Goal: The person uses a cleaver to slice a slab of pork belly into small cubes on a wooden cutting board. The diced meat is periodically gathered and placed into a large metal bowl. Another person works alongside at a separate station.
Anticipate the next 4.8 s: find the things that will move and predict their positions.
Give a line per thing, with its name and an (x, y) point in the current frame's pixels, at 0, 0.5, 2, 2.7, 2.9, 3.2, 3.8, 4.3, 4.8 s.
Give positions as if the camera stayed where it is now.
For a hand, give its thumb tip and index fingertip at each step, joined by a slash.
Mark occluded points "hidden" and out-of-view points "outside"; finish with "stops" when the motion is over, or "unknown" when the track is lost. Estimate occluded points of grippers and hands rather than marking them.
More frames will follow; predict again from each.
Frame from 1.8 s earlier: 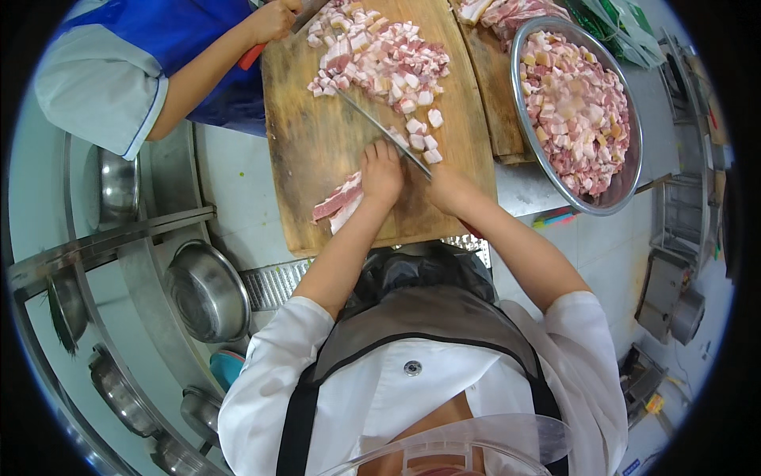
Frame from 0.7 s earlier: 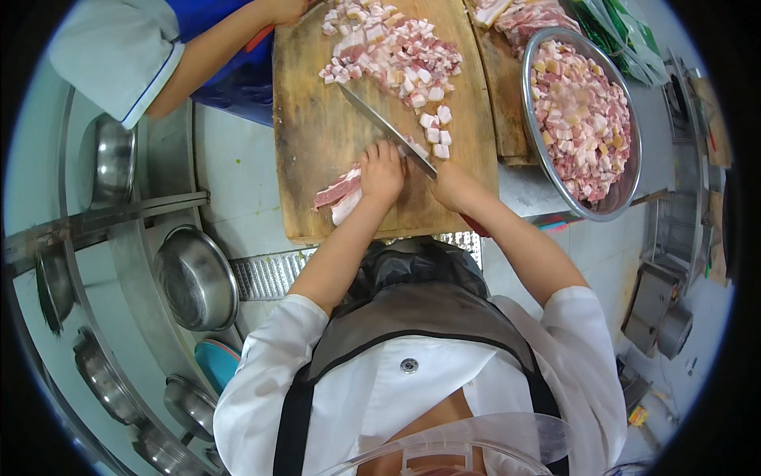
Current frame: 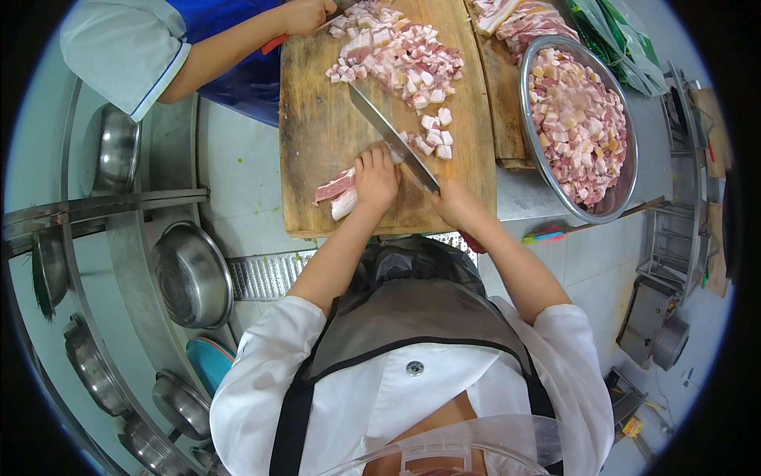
red-handled cleaver: (407, 152) (398, 150) (403, 157) (387, 153) (416, 146) (389, 170) (386, 161) (379, 175) (375, 168)
left hand: (396, 168)/(382, 145) (395, 171)/(384, 148) (387, 178)/(367, 153) (387, 176)/(371, 154) (381, 181)/(357, 156) (381, 184)/(362, 162) (382, 183)/(363, 161) (376, 186)/(352, 163) (374, 184)/(357, 163)
right hand: (433, 197)/(437, 192) (427, 189)/(431, 184) (431, 198)/(435, 190) (419, 185)/(422, 181) (439, 188)/(436, 184) (421, 207)/(426, 202) (419, 193)/(422, 188) (413, 213)/(416, 205) (412, 201)/(416, 192)

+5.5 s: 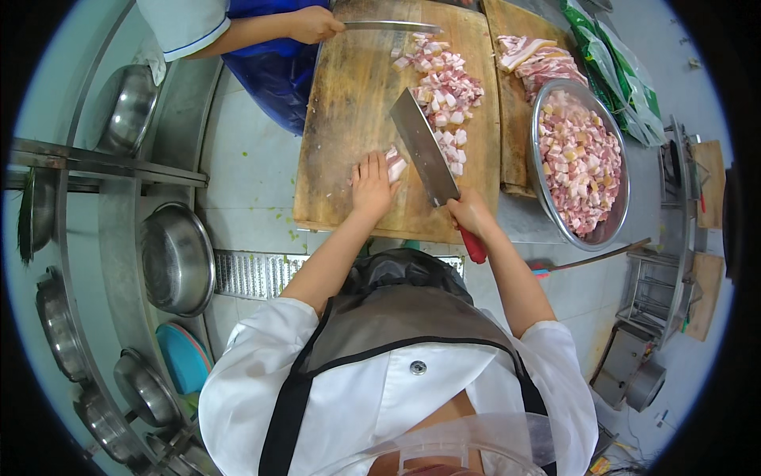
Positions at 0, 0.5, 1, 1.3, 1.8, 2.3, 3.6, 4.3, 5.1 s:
red-handled cleaver: (432, 162) (412, 169) (429, 196) (407, 161) (403, 177) (402, 170) (421, 168) (413, 203) (387, 191)
pork belly strips: (380, 170) (376, 180) (376, 184) (374, 181) (375, 181) (378, 181) (373, 183) (367, 190) (366, 191)
left hand: (399, 183)/(382, 152) (398, 180)/(385, 154) (399, 178)/(385, 163) (400, 179)/(387, 156) (391, 180)/(378, 159) (396, 181)/(385, 164) (377, 188)/(360, 168) (379, 189)/(368, 177) (368, 197)/(357, 183)
right hand: (449, 201)/(447, 202) (435, 208)/(437, 203) (451, 233)/(452, 228) (429, 197)/(434, 192) (428, 217)/(432, 210) (431, 199)/(430, 192) (437, 205)/(438, 200) (440, 238)/(442, 235) (415, 226)/(419, 221)

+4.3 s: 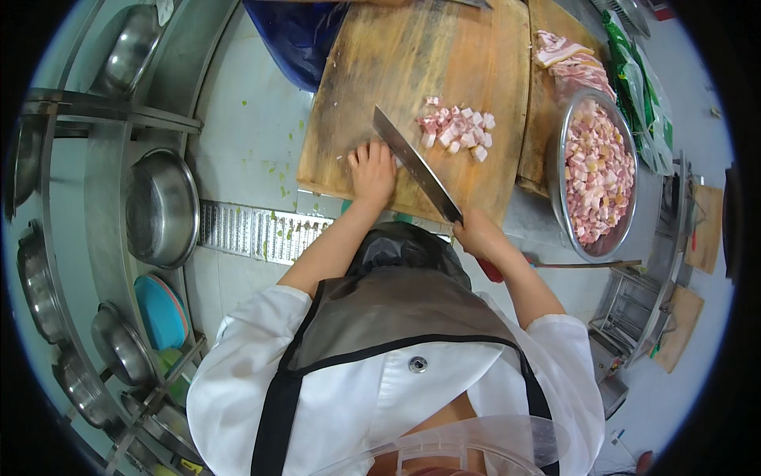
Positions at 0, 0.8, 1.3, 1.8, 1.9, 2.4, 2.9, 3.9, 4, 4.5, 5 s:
red-handled cleaver: (428, 180) (402, 163) (418, 182) (449, 146) (456, 145) (486, 156) (494, 179) (507, 182) (505, 181) (490, 174) (493, 176)
small pile of diced pork: (457, 127) (457, 127) (457, 127) (457, 127) (457, 127) (438, 126) (454, 126) (476, 86) stops
long pork belly slab: hidden hidden hidden hidden hidden hidden hidden hidden hidden (565, 63) (577, 75)
left hand: (391, 158)/(382, 144) (379, 165)/(370, 148) (378, 163)/(372, 148) (382, 170)/(384, 150) (389, 167)/(396, 147) (409, 121)/(402, 96) (452, 169)/(449, 109) (500, 90)/(496, 63) (526, 84)/(525, 66) (565, 72)/(558, 62) (577, 62)/(573, 56)
right hand: (451, 221)/(451, 218) (427, 205)/(430, 199) (438, 219)/(441, 216) (456, 189)/(452, 187) (464, 195)/(460, 190) (496, 209)/(503, 193) (478, 217)/(487, 209) (494, 219)/(497, 214) (491, 221)/(495, 218) (481, 224)/(482, 224) (484, 223)/(485, 221)

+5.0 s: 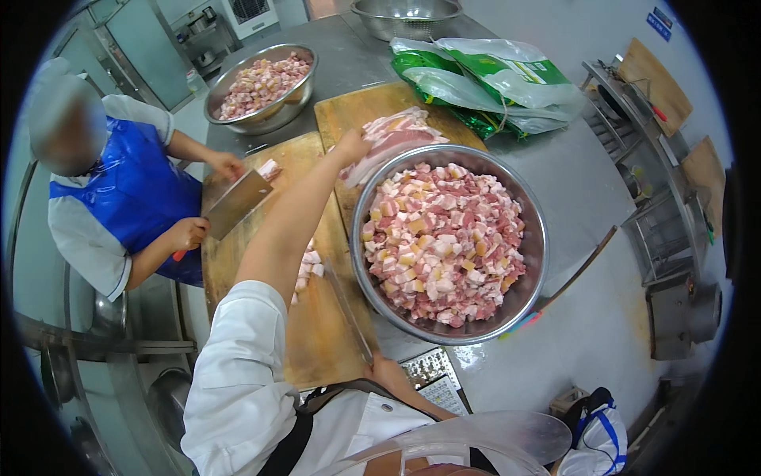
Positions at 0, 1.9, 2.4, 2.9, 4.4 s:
red-handled cleaver: (353, 321) (359, 318) (360, 318) (358, 318) (303, 348)
long pork belly slab: (380, 155) (287, 328) (268, 338) stops
left hand: (367, 145)/(365, 141) (253, 313)/(242, 303) (281, 346)/(273, 332) (305, 340)/(301, 326) (304, 355)/(301, 346)
right hand: (364, 365)/(371, 360) (369, 354)/(376, 346) (371, 354)/(377, 347) (371, 355)/(376, 349) (351, 359)/(341, 349)

